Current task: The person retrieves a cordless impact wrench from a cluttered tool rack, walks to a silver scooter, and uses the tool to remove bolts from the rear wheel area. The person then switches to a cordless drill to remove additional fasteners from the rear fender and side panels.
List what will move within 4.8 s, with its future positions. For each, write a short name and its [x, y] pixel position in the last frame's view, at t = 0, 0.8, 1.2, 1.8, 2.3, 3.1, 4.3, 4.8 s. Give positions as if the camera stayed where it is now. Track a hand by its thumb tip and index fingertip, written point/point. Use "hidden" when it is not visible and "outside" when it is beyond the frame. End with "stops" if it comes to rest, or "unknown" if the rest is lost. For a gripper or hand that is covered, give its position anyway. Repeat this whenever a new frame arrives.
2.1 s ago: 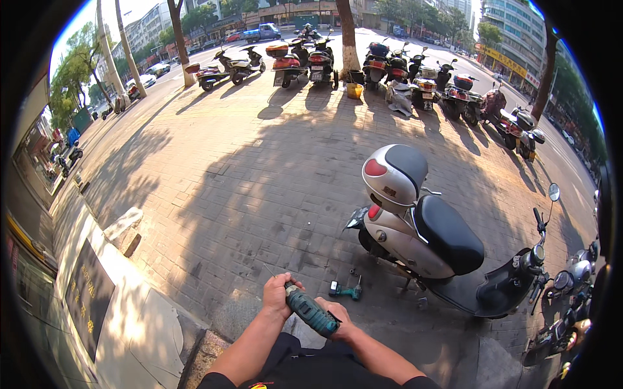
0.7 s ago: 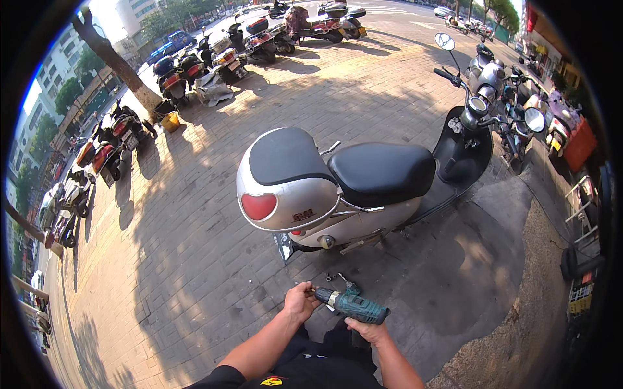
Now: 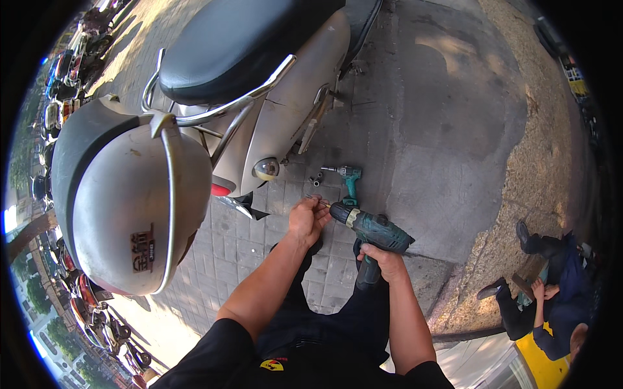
dark teal cordless drill: [376, 231] [354, 170] stops
left hand: [315, 200]/[319, 198] [311, 149]/[314, 146] [309, 146]/[311, 142] [308, 145]/[310, 140] [325, 146]/[329, 147] [319, 145]/[321, 144] [306, 149]/[303, 145] [307, 148]/[306, 146]
right hand: [363, 246]/[364, 241] [346, 182]/[343, 176] [342, 179]/[340, 174] [341, 178]/[337, 173] [341, 178]/[339, 171] [340, 177]/[338, 173] [343, 177]/[342, 172] [346, 177]/[344, 171]

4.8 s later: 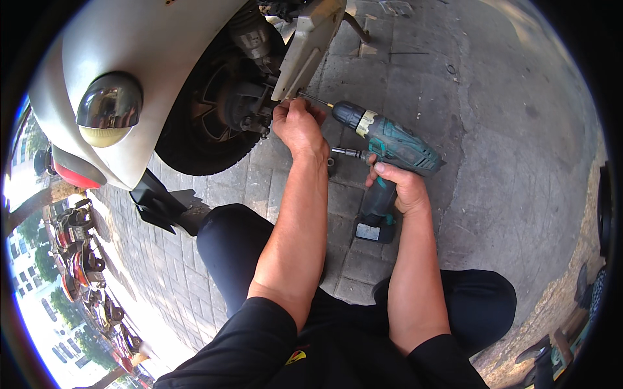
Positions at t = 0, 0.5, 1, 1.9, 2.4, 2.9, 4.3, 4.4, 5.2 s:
dark teal cordless drill: [394, 144] [397, 145] [395, 138] [440, 170] stops
teal cordless impact wrench: [381, 220] [381, 220] [381, 220] [381, 220] [380, 173] [335, 135] [320, 132] [320, 133] [366, 168]
long slim steel socket: [343, 151] [343, 151] [343, 151] [352, 152] [348, 151] [299, 104] [279, 100] [278, 100] [318, 137]
left hand: [301, 101]/[299, 98] [303, 98]/[300, 98] [276, 80]/[273, 83] [340, 146]/[343, 151] [345, 147]/[349, 149] [315, 102]/[320, 103] [289, 99]/[298, 93] [285, 98]/[295, 92] [311, 133]/[320, 128]
right hand: [379, 165]/[374, 153] [383, 165]/[376, 156] [376, 159]/[366, 146] [432, 173]/[428, 176] [379, 184]/[389, 183] [347, 144]/[350, 138] [326, 143]/[326, 135] [326, 143]/[326, 134] [357, 177]/[358, 172]

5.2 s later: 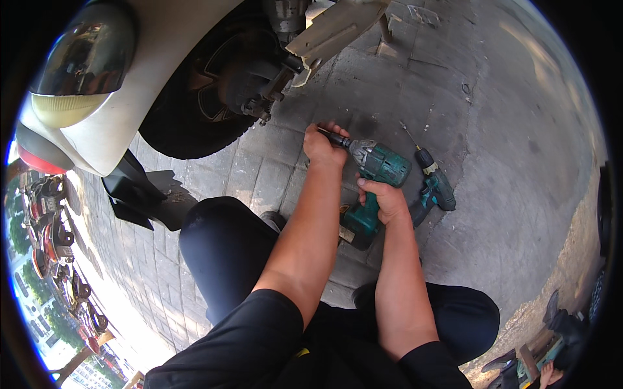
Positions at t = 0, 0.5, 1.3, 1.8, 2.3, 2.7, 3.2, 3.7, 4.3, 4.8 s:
teal cordless impact wrench: [377, 177] [391, 187] [382, 183] [376, 183] [386, 178] [385, 184] stops
long slim steel socket: [330, 134] hidden hidden hidden [344, 218] stops
short wide chrome socket: [315, 174] [315, 174] [315, 175] [300, 174] stops
left hand: [313, 125]/[324, 122] [340, 154]/[341, 154] [327, 177]/[325, 176] [304, 175]/[302, 176] [258, 121]/[264, 120] [257, 121]/[269, 126] [262, 120]/[270, 122] [250, 117]/[262, 122] [257, 119]/[267, 128] [254, 117]/[266, 126]
right hand: [359, 181]/[358, 175] [377, 183]/[375, 186] [367, 182]/[368, 186] [361, 181]/[363, 185] [377, 177]/[388, 179] [286, 140]/[298, 127] [333, 123]/[341, 109] [428, 155]/[431, 140] [425, 154]/[428, 141] [422, 156]/[425, 142]

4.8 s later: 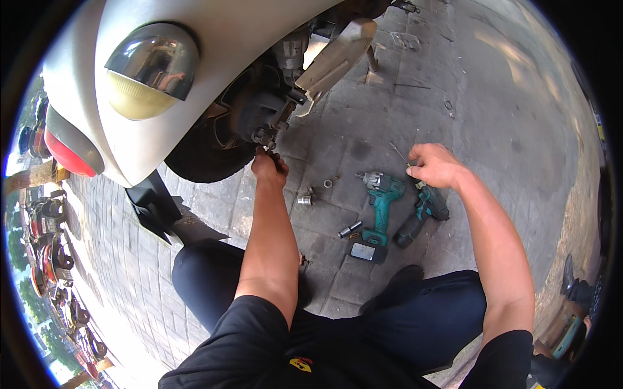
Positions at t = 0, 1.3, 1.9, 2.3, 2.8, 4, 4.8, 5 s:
small metal nut: [266, 148] [266, 149] [266, 148] [268, 147] [266, 150] [264, 152] [308, 166] [318, 170]
left hand: [259, 147]/[270, 155] [263, 152]/[274, 158] [258, 149]/[267, 153] [256, 147]/[263, 152] [259, 150]/[267, 154] [256, 149]/[262, 154] [303, 167]/[304, 169] [319, 178]/[317, 176]
right hand: [412, 170]/[414, 158] [409, 173]/[411, 161] [409, 172]/[411, 160] [410, 171]/[412, 159] [410, 171]/[412, 158] [410, 173]/[411, 159] [430, 224]/[433, 226] [420, 227]/[422, 232]

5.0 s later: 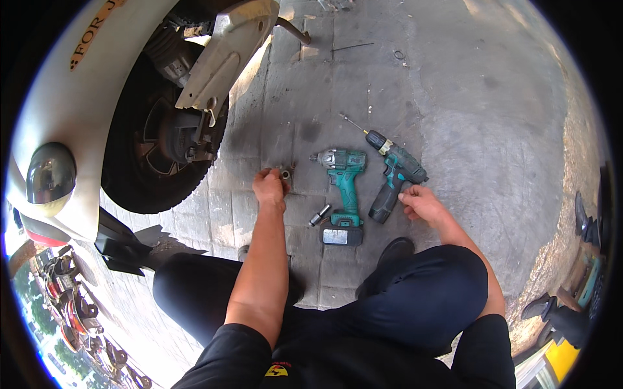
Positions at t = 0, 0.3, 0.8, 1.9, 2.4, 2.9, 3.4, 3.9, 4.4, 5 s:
dark teal cordless drill: [402, 164] [401, 163] [401, 157] [448, 164] [423, 164] [420, 156] [415, 163] [417, 181] [416, 331] outside
teal cordless impact wrench: [345, 179] [345, 179] [345, 179] [345, 179] [345, 179] [345, 180] [344, 180] [336, 206] outside hidden
small metal nut: [273, 163] [290, 164] [290, 164] [290, 164] [290, 164] [290, 164] [290, 164] [290, 164] hidden hidden
left hand: [278, 171]/[277, 169] [318, 187]/[315, 189] [325, 124]/[326, 133] [319, 201]/[309, 195] [290, 195]/[282, 192] [357, 196]/[331, 192] [356, 200]/[336, 191] [343, 243]/[349, 227] outside unknown
right hand: [398, 195]/[403, 199] [388, 187]/[398, 194] [409, 186]/[407, 183] [457, 203]/[465, 194] [450, 198]/[457, 180] [447, 191]/[454, 173] [444, 197]/[442, 168] [427, 216]/[430, 199] [415, 344]/[425, 320] outside

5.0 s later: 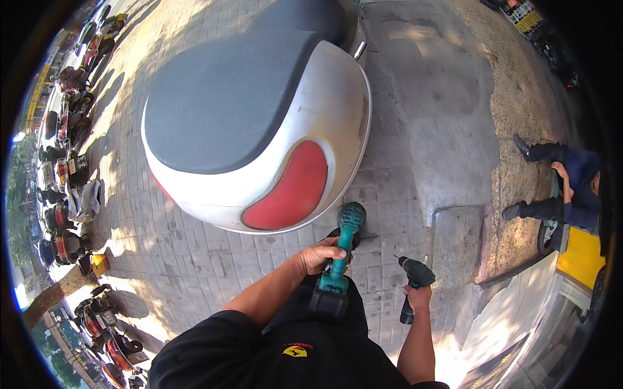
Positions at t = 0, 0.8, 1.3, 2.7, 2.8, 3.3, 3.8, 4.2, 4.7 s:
dark teal cordless drill: [417, 273] [296, 297] [211, 267] [235, 145] [238, 142] [245, 139] [253, 137] stops
teal cordless impact wrench: [345, 241] [194, 209] [172, 175] [237, 129] [240, 131] [228, 139] stops
left hand: [344, 254]/[351, 250] [204, 222]/[216, 223] [178, 182]/[187, 184] [241, 133]/[248, 129] [245, 136]/[252, 130] [249, 133]/[258, 129] [251, 130]/[263, 124] [277, 115]/[281, 118] [283, 129]/[294, 129]
right hand: [406, 288]/[413, 278] [280, 304]/[290, 298] [201, 259]/[207, 258] [231, 137]/[234, 140] [236, 135]/[239, 138] [243, 130]/[247, 132] [250, 127]/[254, 131] [252, 126]/[256, 130] [253, 122]/[258, 125]

